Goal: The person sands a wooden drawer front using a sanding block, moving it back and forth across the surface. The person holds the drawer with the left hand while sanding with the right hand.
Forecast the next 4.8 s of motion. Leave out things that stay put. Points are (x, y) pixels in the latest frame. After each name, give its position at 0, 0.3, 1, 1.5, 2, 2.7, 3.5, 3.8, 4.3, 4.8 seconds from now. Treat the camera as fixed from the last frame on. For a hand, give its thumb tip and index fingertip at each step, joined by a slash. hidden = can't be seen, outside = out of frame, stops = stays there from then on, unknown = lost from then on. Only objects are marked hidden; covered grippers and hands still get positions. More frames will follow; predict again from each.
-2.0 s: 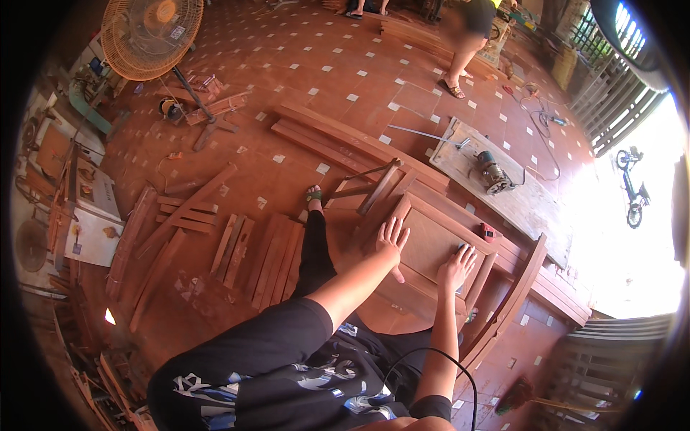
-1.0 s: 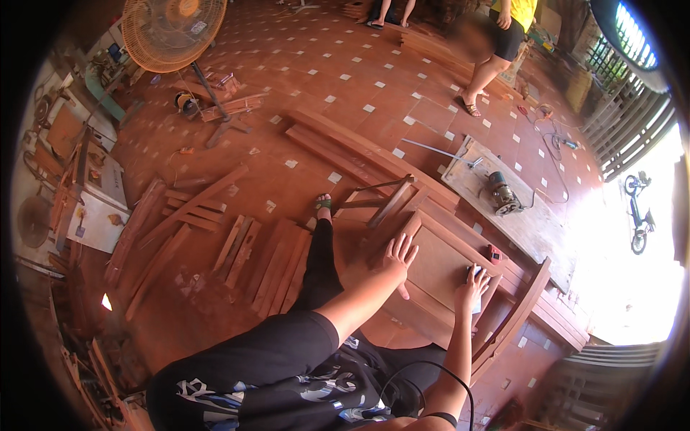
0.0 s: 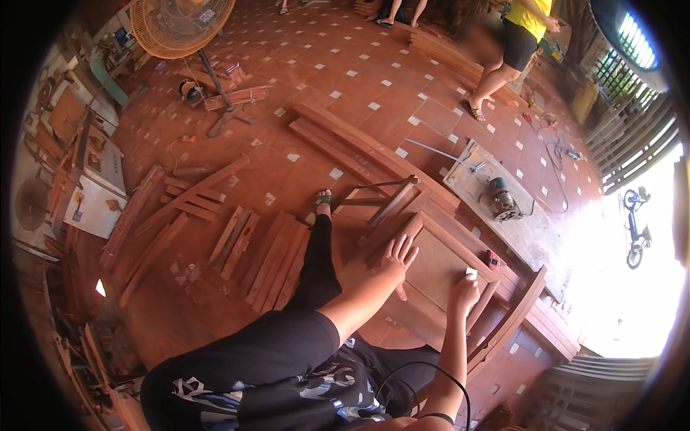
thin rectangular metal scraper: (469, 286) (448, 289) (470, 279) (438, 277) (457, 290) (435, 269) (459, 286) (420, 268) (473, 291) (420, 264)
right hand: (468, 281)/(470, 278) (442, 283)/(447, 278) (471, 274)/(476, 269) (436, 277)/(440, 277) (459, 281)/(462, 285) (433, 269)/(436, 270) (452, 281)/(454, 282) (423, 261)/(423, 266) (474, 285)/(477, 286) (428, 257)/(428, 262)

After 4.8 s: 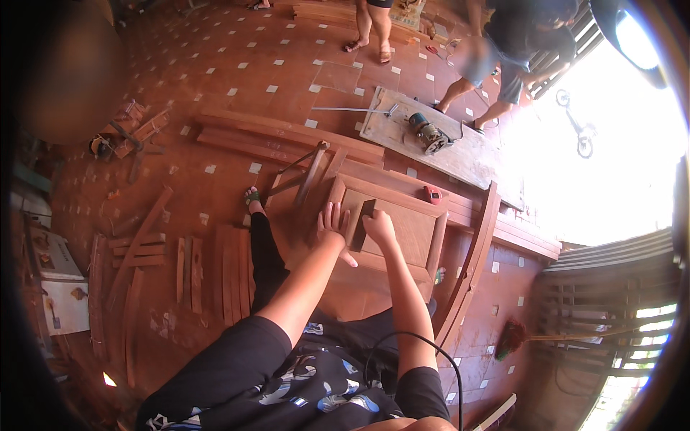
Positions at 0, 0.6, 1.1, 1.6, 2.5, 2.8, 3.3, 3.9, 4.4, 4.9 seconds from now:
thin rectangular metal scraper: (362, 225) (427, 229) (377, 232) (427, 231) (392, 231) (428, 231) (426, 231) (379, 221) (418, 226) (399, 223)
right hand: (368, 216)/(371, 220) (425, 230)/(431, 227) (378, 236)/(384, 223) (425, 226)/(427, 219) (391, 226)/(396, 228) (427, 231)/(429, 229) (418, 230)/(430, 223) (385, 221)/(387, 225) (418, 229)/(420, 222) (401, 229)/(413, 219)

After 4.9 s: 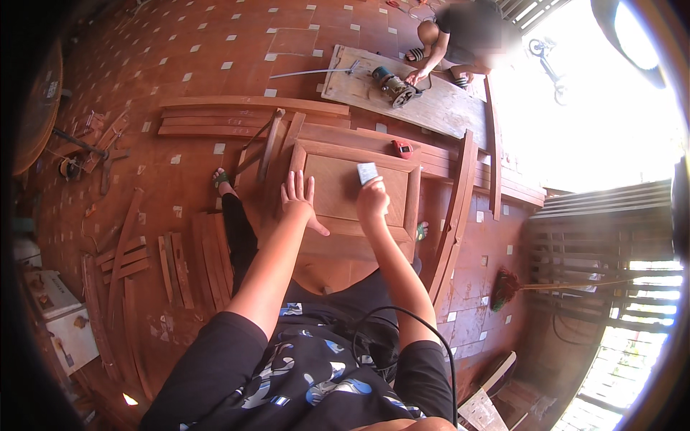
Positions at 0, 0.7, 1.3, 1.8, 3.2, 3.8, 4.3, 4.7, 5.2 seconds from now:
thin rectangular metal scraper: (370, 182) (398, 182) (374, 180) (364, 187) (370, 185) (362, 179) (372, 185) (357, 186) (393, 184)
right hand: (372, 188)/(384, 176) (394, 189)/(403, 183) (373, 186)/(375, 185) (363, 193)/(375, 182) (371, 192)/(374, 190) (361, 184)/(364, 183) (371, 191)/(382, 184) (356, 187)/(359, 186) (391, 189)/(399, 186)

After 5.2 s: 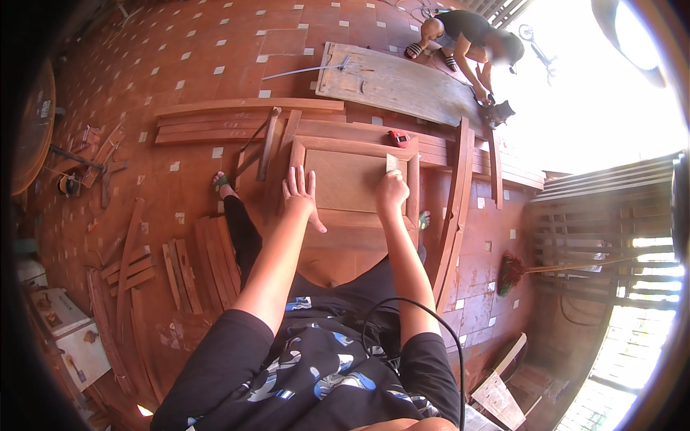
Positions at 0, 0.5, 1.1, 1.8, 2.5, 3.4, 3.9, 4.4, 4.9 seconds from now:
thin rectangular metal scraper: (391, 173) (351, 177) (379, 175) (398, 176) (360, 170) (375, 168) (346, 178) (399, 182) (332, 185)
right hand: (389, 179)/(398, 175) (352, 179)/(356, 180) (376, 180)/(390, 171) (393, 174)/(396, 173) (359, 174)/(361, 174) (373, 173)/(375, 170) (349, 188)/(356, 176) (400, 178)/(401, 178) (337, 186)/(338, 185)

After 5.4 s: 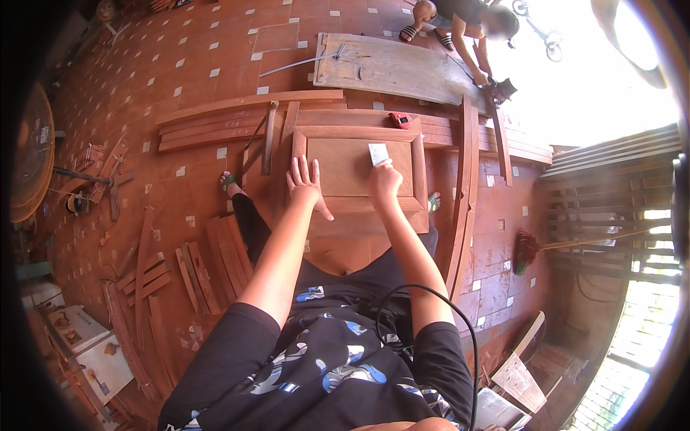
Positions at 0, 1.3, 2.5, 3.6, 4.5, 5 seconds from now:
thin rectangular metal scraper: (381, 163) (365, 166) (397, 159) (363, 164) (393, 162) (348, 163)
right hand: (377, 171)/(390, 160) (367, 168)/(369, 169) (392, 170)/(398, 167) (361, 176)/(371, 168) (388, 172)/(401, 157) (350, 171)/(356, 171)

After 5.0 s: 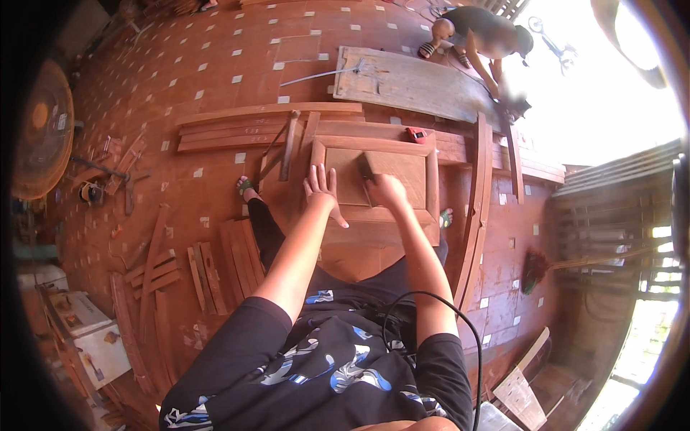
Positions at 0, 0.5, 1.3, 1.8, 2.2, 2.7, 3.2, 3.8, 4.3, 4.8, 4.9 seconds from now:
thin rectangular metal scraper: (368, 176) (418, 174) (434, 173) (384, 173) (389, 165) (394, 156) (415, 168) (419, 181) (388, 179) (417, 176) (394, 174)
right hand: (369, 183)/(375, 184) (413, 185)/(419, 186) (430, 180)/(433, 180) (375, 185)/(382, 179) (393, 184)/(398, 177) (391, 185)/(397, 179) (388, 190)/(393, 185) (417, 184)/(420, 183) (389, 186)/(393, 185) (408, 190)/(413, 189) (391, 190)/(396, 187)

